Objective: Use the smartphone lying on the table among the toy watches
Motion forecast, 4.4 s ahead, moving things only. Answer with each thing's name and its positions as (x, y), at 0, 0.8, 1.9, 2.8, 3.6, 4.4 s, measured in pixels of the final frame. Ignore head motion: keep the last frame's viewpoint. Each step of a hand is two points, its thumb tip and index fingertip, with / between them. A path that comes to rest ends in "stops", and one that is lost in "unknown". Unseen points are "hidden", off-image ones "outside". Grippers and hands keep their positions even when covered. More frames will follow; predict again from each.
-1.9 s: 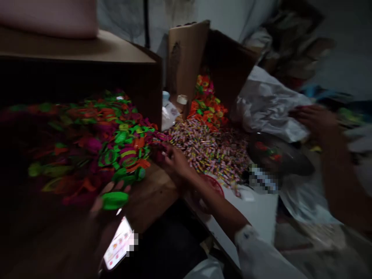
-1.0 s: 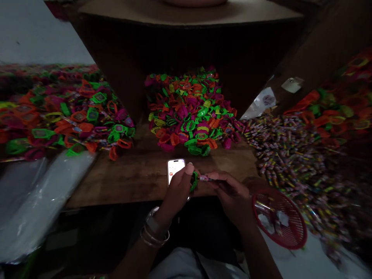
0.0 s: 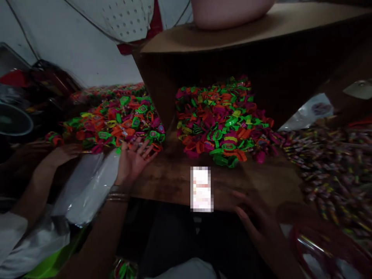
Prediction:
left hand: (129, 139)/(143, 141) (172, 186)/(172, 177) (172, 187)/(172, 177) stops
right hand: (237, 210)/(232, 197) (200, 189)/(205, 174) (197, 194)/(205, 174) (201, 189)/(211, 170) (211, 196)/(222, 175) (163, 229)/(165, 197)

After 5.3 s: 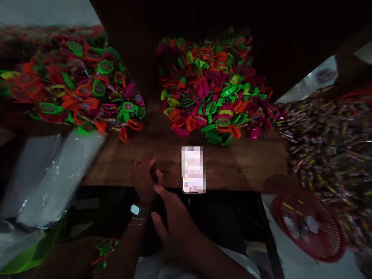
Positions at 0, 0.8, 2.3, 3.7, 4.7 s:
left hand: (158, 171)/(155, 159) (158, 171)/(155, 160) (158, 171)/(154, 160) (158, 170)/(155, 159) (160, 190)/(156, 175)
right hand: (155, 217)/(151, 190) (156, 213)/(149, 193) (164, 205)/(156, 184) (227, 178)/(235, 164) (143, 263)/(145, 214)

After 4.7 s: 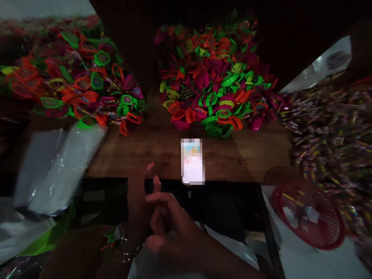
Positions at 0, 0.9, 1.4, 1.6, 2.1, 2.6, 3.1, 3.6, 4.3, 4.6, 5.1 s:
left hand: (160, 181)/(156, 166) (153, 194)/(150, 179) (158, 185)/(155, 172) (147, 177)/(144, 167) (150, 172)/(147, 163) (145, 173)/(143, 165) stops
right hand: (143, 246)/(145, 203) outside/(121, 247) (180, 224)/(179, 190) (191, 187)/(187, 167) (200, 185)/(199, 163) (207, 186)/(203, 165) (199, 179)/(198, 159) (205, 186)/(207, 165) (200, 179)/(207, 155) (209, 179)/(222, 155) (201, 186)/(213, 162)

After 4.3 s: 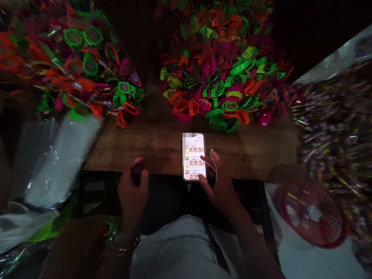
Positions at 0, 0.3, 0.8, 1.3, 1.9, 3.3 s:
right hand: (201, 176)/(211, 151) (211, 176)/(227, 152) (203, 183)/(217, 160) (203, 187)/(217, 162) (198, 189)/(212, 164) (203, 172)/(210, 149)

